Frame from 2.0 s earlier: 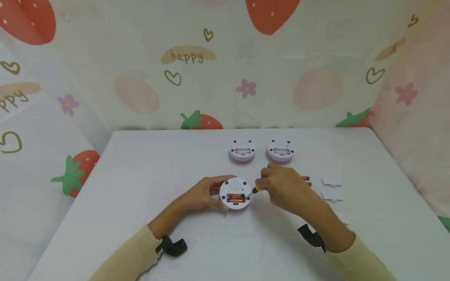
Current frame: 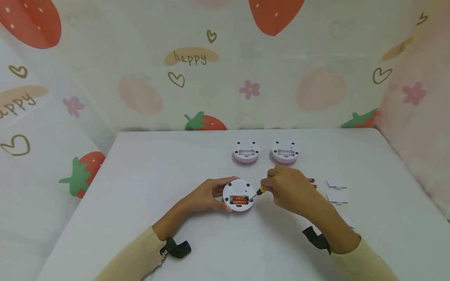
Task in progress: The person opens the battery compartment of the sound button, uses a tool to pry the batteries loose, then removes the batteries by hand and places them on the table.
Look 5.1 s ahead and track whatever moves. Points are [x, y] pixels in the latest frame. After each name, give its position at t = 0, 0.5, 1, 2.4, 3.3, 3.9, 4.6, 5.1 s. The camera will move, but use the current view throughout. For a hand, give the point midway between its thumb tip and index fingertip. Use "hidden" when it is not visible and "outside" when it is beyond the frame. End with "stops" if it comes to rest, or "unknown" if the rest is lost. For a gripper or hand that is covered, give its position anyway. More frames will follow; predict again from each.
yellow-handled screwdriver: [264, 189] [264, 188] [266, 189] [268, 187] [254, 201] [245, 223] [245, 239] [244, 241]
right hand: [259, 187] [260, 187] [262, 186] [264, 184] [250, 197] [243, 219] [246, 234] [242, 236]

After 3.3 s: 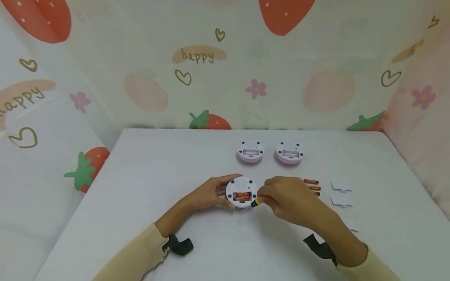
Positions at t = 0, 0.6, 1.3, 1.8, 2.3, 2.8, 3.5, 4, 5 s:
yellow-handled screwdriver: [259, 201] [249, 223] [249, 239] [247, 241] [245, 244] stops
orange and black battery: [243, 194] [243, 194] [243, 194] [243, 194] [243, 194] [243, 194] [243, 194] [252, 190] [294, 198]
right hand: [254, 197] [247, 219] [250, 234] [246, 237] [246, 229] [248, 192] [245, 192] [253, 190] [296, 197]

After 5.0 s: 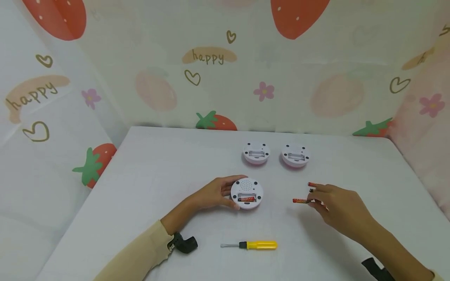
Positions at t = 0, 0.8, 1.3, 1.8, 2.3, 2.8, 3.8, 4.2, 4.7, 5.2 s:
orange and black battery: [300, 201] [314, 210] stops
right hand: [301, 199] [313, 209] [313, 210] [313, 211] [312, 210] [301, 199] [254, 194] [249, 194] stops

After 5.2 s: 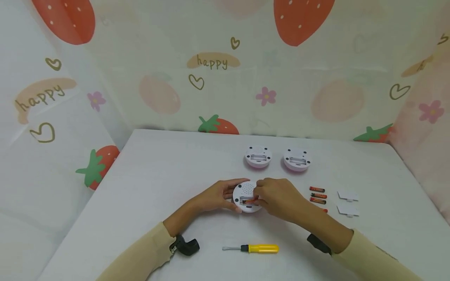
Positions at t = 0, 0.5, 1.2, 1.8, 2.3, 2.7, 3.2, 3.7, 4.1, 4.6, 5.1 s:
orange and black battery: [250, 201] [266, 203] [290, 216] [308, 225] [315, 225] [316, 222] [316, 223] [316, 222] [315, 222] hidden hidden
right hand: [252, 198] [267, 201] [290, 214] [308, 224] [314, 223] [313, 220] [313, 220] [313, 222] [311, 221] [290, 205] [262, 193]

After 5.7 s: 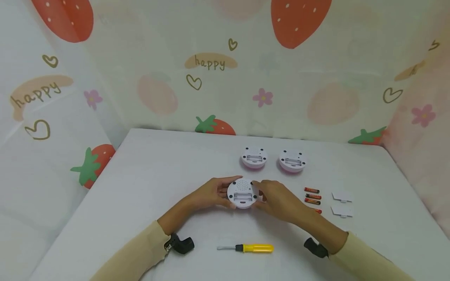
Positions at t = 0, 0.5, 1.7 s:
round white sound button: [243, 193] [230, 175] [212, 157]
left hand: [235, 188] [224, 172] [207, 155]
right hand: [248, 192] [236, 177] [216, 160]

